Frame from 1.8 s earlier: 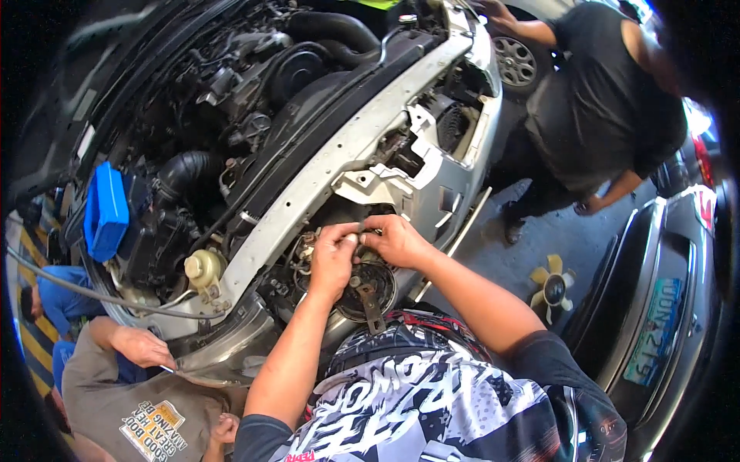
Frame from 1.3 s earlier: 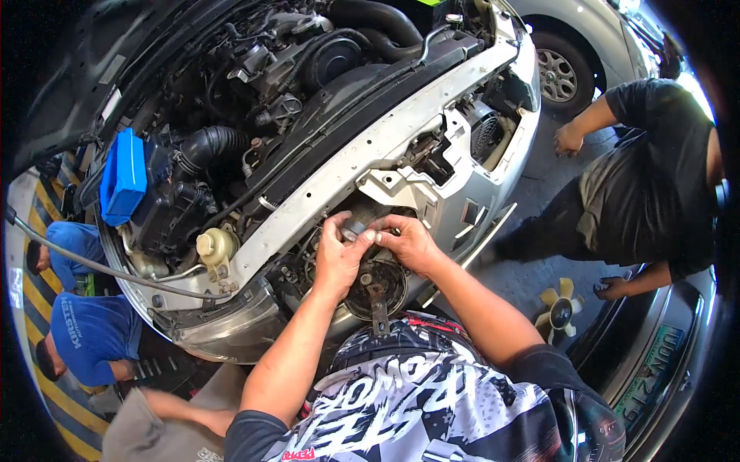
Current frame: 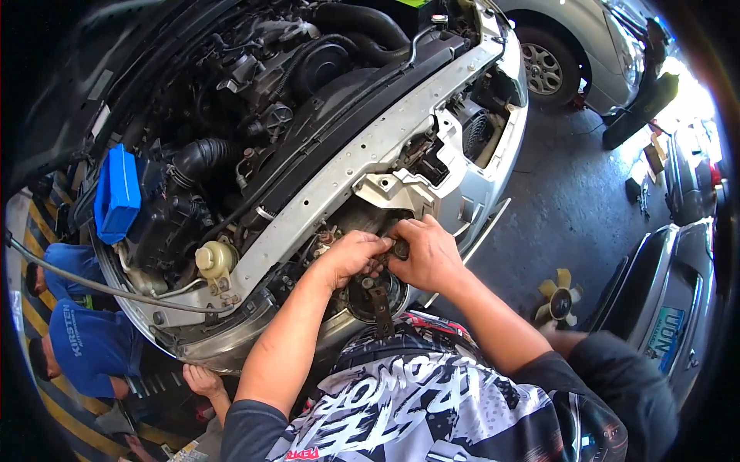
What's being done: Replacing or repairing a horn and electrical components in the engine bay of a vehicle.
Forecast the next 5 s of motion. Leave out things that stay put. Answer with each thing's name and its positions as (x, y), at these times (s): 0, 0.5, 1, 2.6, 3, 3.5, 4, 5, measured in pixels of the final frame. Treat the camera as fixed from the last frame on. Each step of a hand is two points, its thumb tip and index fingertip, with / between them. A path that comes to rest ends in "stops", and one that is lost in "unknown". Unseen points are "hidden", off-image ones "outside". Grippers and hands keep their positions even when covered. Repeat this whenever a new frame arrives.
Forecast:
roll of black electrical tape: (399, 248) (404, 245) (385, 252) (375, 225) (375, 248) hidden hidden hidden
left hand: (391, 243)/(389, 256) (394, 244)/(392, 255) (387, 232)/(385, 242) (362, 245)/(355, 238) (372, 239)/(371, 244) (390, 237)/(386, 242) (393, 242)/(381, 239) (385, 235)/(370, 226)
right hand: (396, 257)/(399, 237) (396, 252)/(407, 240) (399, 254)/(400, 252) (383, 216)/(377, 198) (382, 250)/(386, 239) (386, 243)/(389, 239) (398, 241)/(402, 235) (385, 211)/(375, 188)

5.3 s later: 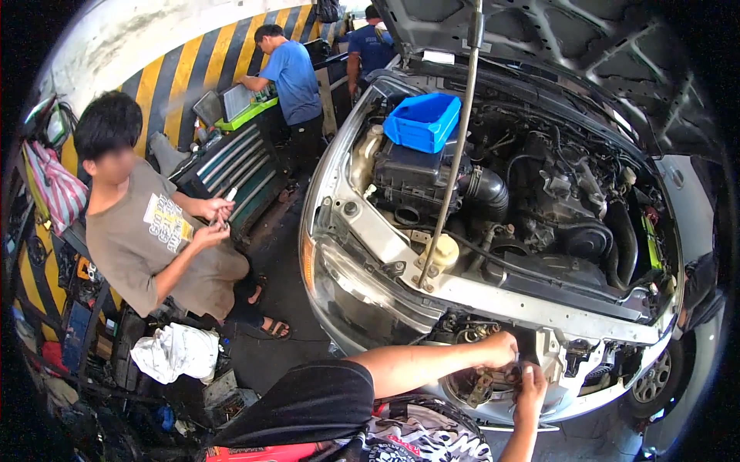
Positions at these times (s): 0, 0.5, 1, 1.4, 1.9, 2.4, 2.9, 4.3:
roll of black electrical tape: hidden hidden hidden hidden hidden (515, 350) (510, 368) hidden
left hand: (512, 357)/(513, 355) (511, 363)/(509, 359) (499, 369)/(499, 362) (503, 363)/(504, 356) (501, 360)/(508, 353) (500, 360)/(503, 353) (511, 357)/(507, 365) (514, 355)/(512, 347)
right hand: (527, 369)/(525, 363) (510, 373)/(506, 369) (498, 372)/(497, 369) (504, 367)/(509, 363) (515, 352)/(514, 353) (511, 351)/(520, 342) (509, 374)/(503, 380) (523, 394)/(515, 391)

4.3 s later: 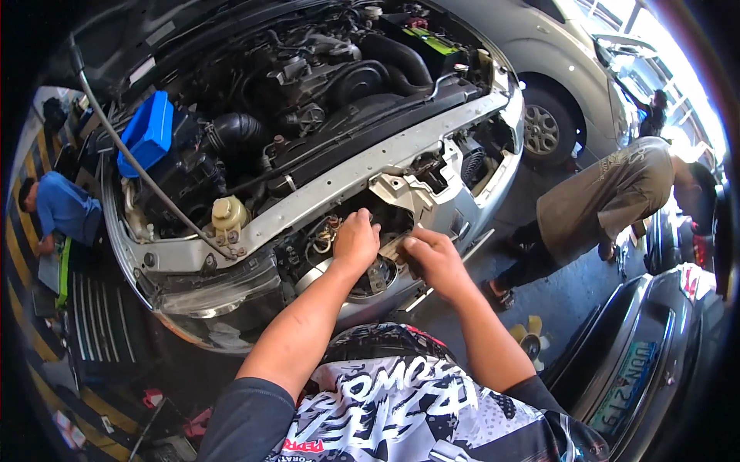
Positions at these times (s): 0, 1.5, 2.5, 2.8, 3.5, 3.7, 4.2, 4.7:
roll of black electrical tape: hidden (418, 263) (151, 261) stops
round horn with metal bracket: (372, 277) (372, 277) (372, 277) (372, 277) (358, 284) (359, 285) (356, 287) (363, 279)
small metal hand tool: hidden hidden (326, 325) (417, 304) hidden hidden hidden hidden
left hand: (376, 224)/(367, 220) (393, 267)/(382, 225) (159, 263)/(146, 252) (158, 266)/(141, 255) (343, 258)/(342, 251) (344, 251)/(340, 254) (344, 254)/(340, 251) (347, 311)/(341, 288)
right hand: (407, 246)/(400, 249) (426, 232)/(402, 241) (330, 306)/(311, 317) (387, 300)/(390, 298) (387, 293)/(365, 271) (381, 290)/(365, 269) (380, 289)/(364, 268) (398, 274)/(387, 243)

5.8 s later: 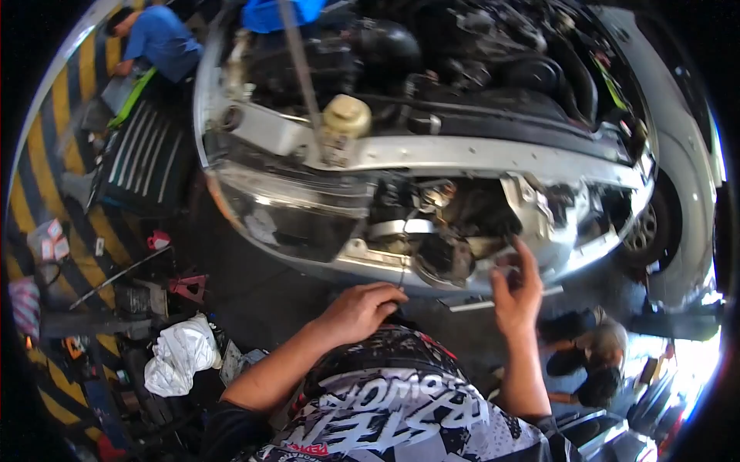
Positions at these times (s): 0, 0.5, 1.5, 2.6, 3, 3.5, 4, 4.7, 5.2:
black tray of socket tools: hidden (100, 177) (100, 177) (102, 177) (105, 182) (106, 182) (104, 180) (101, 183) (93, 157)
small metal hand tool: hidden hidden (165, 194) (112, 167) (113, 171) hidden hidden (99, 164) (113, 142)
left hand: (395, 310)/(405, 298) (266, 305)/(273, 290) (143, 251)/(146, 247) (107, 193)/(103, 194) (105, 200)/(101, 196) (104, 197)/(100, 193) (105, 199)/(102, 194) (104, 200)/(101, 196) (103, 171)/(102, 167)
right hand: (498, 276)/(514, 241) (274, 297)/(267, 268) (166, 194)/(165, 190) (113, 164)/(111, 165) (112, 171)/(114, 169) (111, 171)/(113, 167) (105, 191)/(107, 187) (99, 173)/(101, 170) (109, 152)/(112, 146)

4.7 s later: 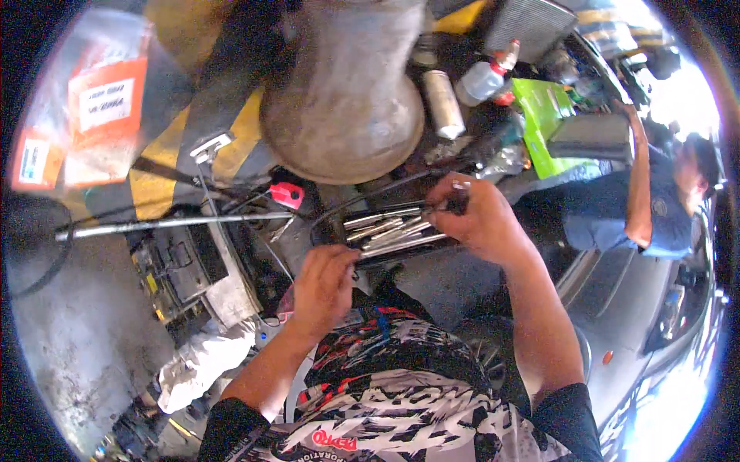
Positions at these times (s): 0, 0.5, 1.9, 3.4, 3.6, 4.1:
black tray of socket tools: (393, 233) (589, 353) hidden hidden hidden hidden
small metal hand tool: (459, 194) (529, 345) outside outside outside outside
left hand: (348, 274)/(356, 257) (453, 294)/(465, 277) outside outside outside outside
right hand: (431, 224)/(436, 210) (510, 352)/(523, 342) outside outside outside outside

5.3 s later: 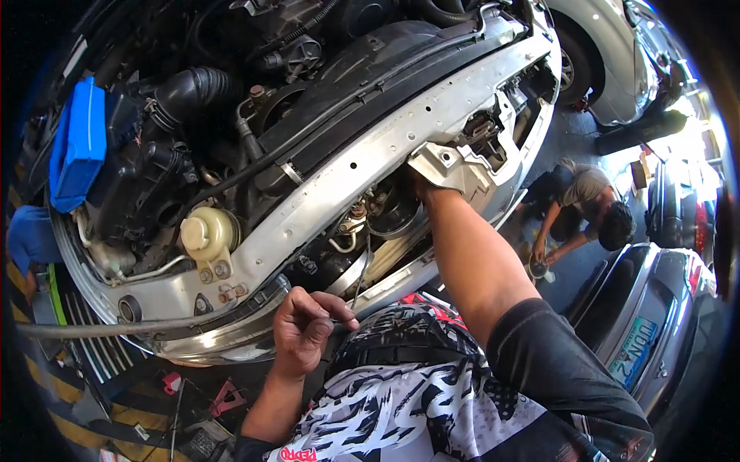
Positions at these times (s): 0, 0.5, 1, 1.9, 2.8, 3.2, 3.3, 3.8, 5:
round horn with metal bracket: (391, 211) (384, 221) (409, 233) (407, 234) (410, 239) (411, 241) (412, 244) (411, 252) (402, 232)
small metal hand tool: hidden hidden (430, 217) (419, 211) (429, 198) (427, 208) (428, 207) (419, 207) (416, 190)
thin black horn wire: (358, 289) (347, 316) (407, 275) (401, 222) (403, 212) (401, 207) (404, 205) (406, 206) hidden
left hand: (326, 328)/(320, 314) (330, 315)/(322, 304) (366, 275)/(354, 266) (390, 222)/(388, 212) (400, 215)/(396, 199) (394, 207)/(387, 197) (394, 207)/(386, 197) (393, 207)/(385, 199) (399, 261)/(379, 232)
right hand: (393, 155)/(402, 151) (409, 182)/(412, 178) (415, 225)/(418, 217) (406, 221)/(404, 210) (422, 220)/(404, 202) (414, 219)/(413, 208) (413, 219)/(414, 206) (406, 218)/(412, 206) (414, 196)/(417, 184)

